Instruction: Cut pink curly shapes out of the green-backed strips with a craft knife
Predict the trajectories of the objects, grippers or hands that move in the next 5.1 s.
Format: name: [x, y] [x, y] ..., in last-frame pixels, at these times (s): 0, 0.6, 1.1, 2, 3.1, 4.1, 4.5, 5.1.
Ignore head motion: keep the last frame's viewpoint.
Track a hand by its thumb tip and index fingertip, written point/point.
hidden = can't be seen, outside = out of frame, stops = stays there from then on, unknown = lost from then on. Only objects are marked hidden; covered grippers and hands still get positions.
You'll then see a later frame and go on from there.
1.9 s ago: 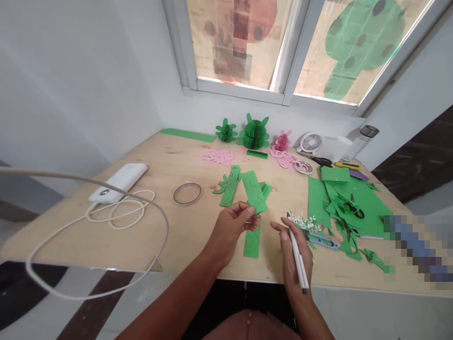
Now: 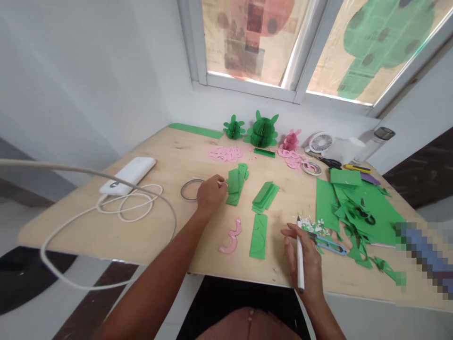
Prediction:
white marker pen: [300, 258] [286, 267] [280, 269] [277, 271] stops
left hand: [223, 185]/[225, 183] [222, 252]/[229, 244] [224, 250]/[226, 249] [225, 247]/[228, 249] [253, 251]/[259, 242] [252, 252]/[260, 242] [251, 250]/[258, 242] [259, 207]/[258, 203]
right hand: [289, 240]/[288, 227] [277, 257]/[272, 240] [272, 260]/[265, 242] [268, 260]/[260, 245] stops

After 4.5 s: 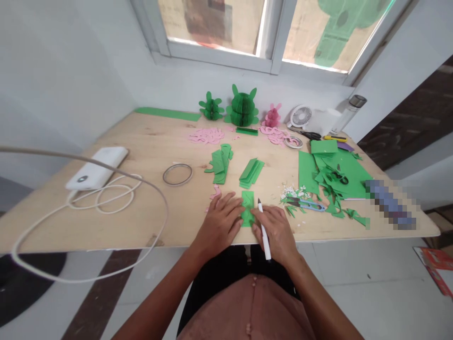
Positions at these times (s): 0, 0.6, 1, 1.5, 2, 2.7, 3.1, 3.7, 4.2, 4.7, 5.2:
white marker pen: [264, 230] [263, 232] [262, 231] [262, 232] [277, 227] [287, 230] [278, 231] [269, 224] [268, 220] [266, 217] [265, 221]
plain folded green paper strip: [250, 171] [250, 171] [250, 168] [248, 165] [252, 183] [260, 211] [255, 219] [250, 215] [251, 213] stops
left hand: [240, 219]/[246, 212] [244, 182]/[243, 179] [240, 172]/[240, 173] [235, 169]/[237, 169] [234, 197]/[237, 196] [247, 225]/[244, 212] [247, 226]/[245, 215] [239, 221]/[242, 212] [209, 211]/[209, 211] [209, 212]/[210, 215] [209, 217]/[210, 218]
right hand: [256, 225]/[249, 213] [256, 224]/[247, 211] [256, 224]/[248, 213] [257, 224]/[249, 213] [264, 217]/[262, 203] [265, 212]/[265, 205] [261, 220]/[262, 207] [258, 213]/[257, 204] [258, 210]/[257, 201] [256, 206]/[254, 199] [257, 211]/[255, 202]

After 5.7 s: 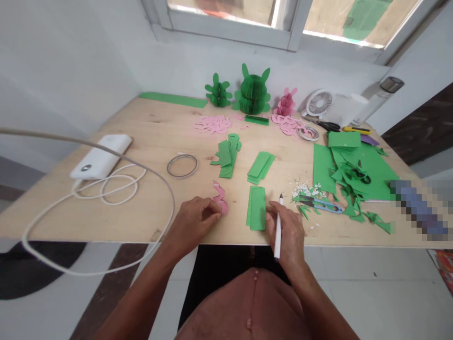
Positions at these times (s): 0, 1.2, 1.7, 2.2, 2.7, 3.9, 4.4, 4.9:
white marker pen: [278, 229] [276, 228] [280, 225] [273, 228] [270, 229] stops
pink curly paper template: [220, 198] [260, 206] [260, 205] [258, 206] stops
left hand: [219, 213]/[219, 216] [250, 218]/[253, 212] [246, 221]/[254, 205] [248, 221]/[254, 209] stops
right hand: [271, 215]/[269, 205] [267, 213]/[265, 204] [269, 216]/[265, 204] [264, 220]/[257, 205] [261, 221]/[255, 207] stops

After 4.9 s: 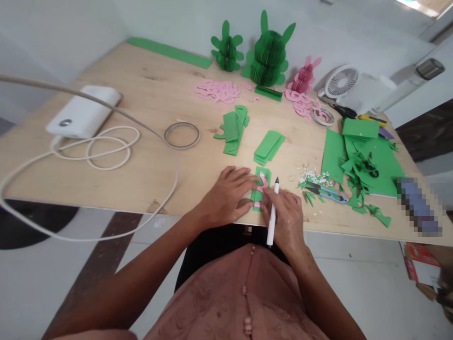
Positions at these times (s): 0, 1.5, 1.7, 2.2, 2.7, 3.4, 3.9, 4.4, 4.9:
left hand: [252, 202]/[260, 191] [250, 202]/[259, 193] [251, 202]/[260, 191] [250, 201]/[259, 191] [250, 201]/[256, 194] [250, 202]/[261, 187] [251, 202]/[262, 186] [250, 192]/[253, 187] [250, 167]/[256, 168]

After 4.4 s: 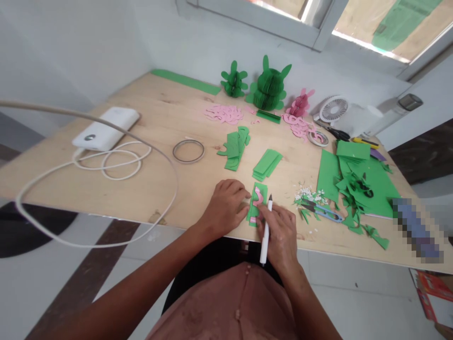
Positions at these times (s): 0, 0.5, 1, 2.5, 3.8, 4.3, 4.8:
green paper strip with traced outline: hidden [252, 203] [252, 201] [225, 164] stops
left hand: [247, 207]/[250, 202] [248, 183]/[254, 184] [253, 183]/[256, 184] [246, 220]/[255, 216] stops

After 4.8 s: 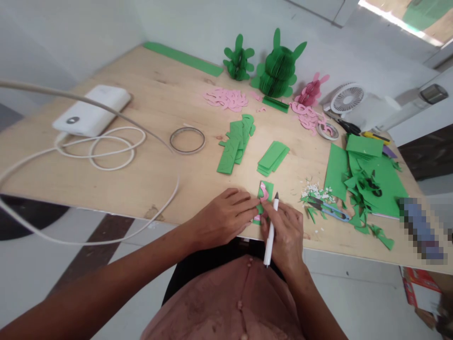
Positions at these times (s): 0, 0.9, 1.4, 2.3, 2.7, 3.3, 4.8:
left hand: [253, 221]/[259, 216] [252, 218]/[252, 218] [250, 214]/[252, 218] [250, 215]/[257, 218] [249, 216]/[258, 218] [249, 214]/[255, 214] [238, 216]/[254, 221]

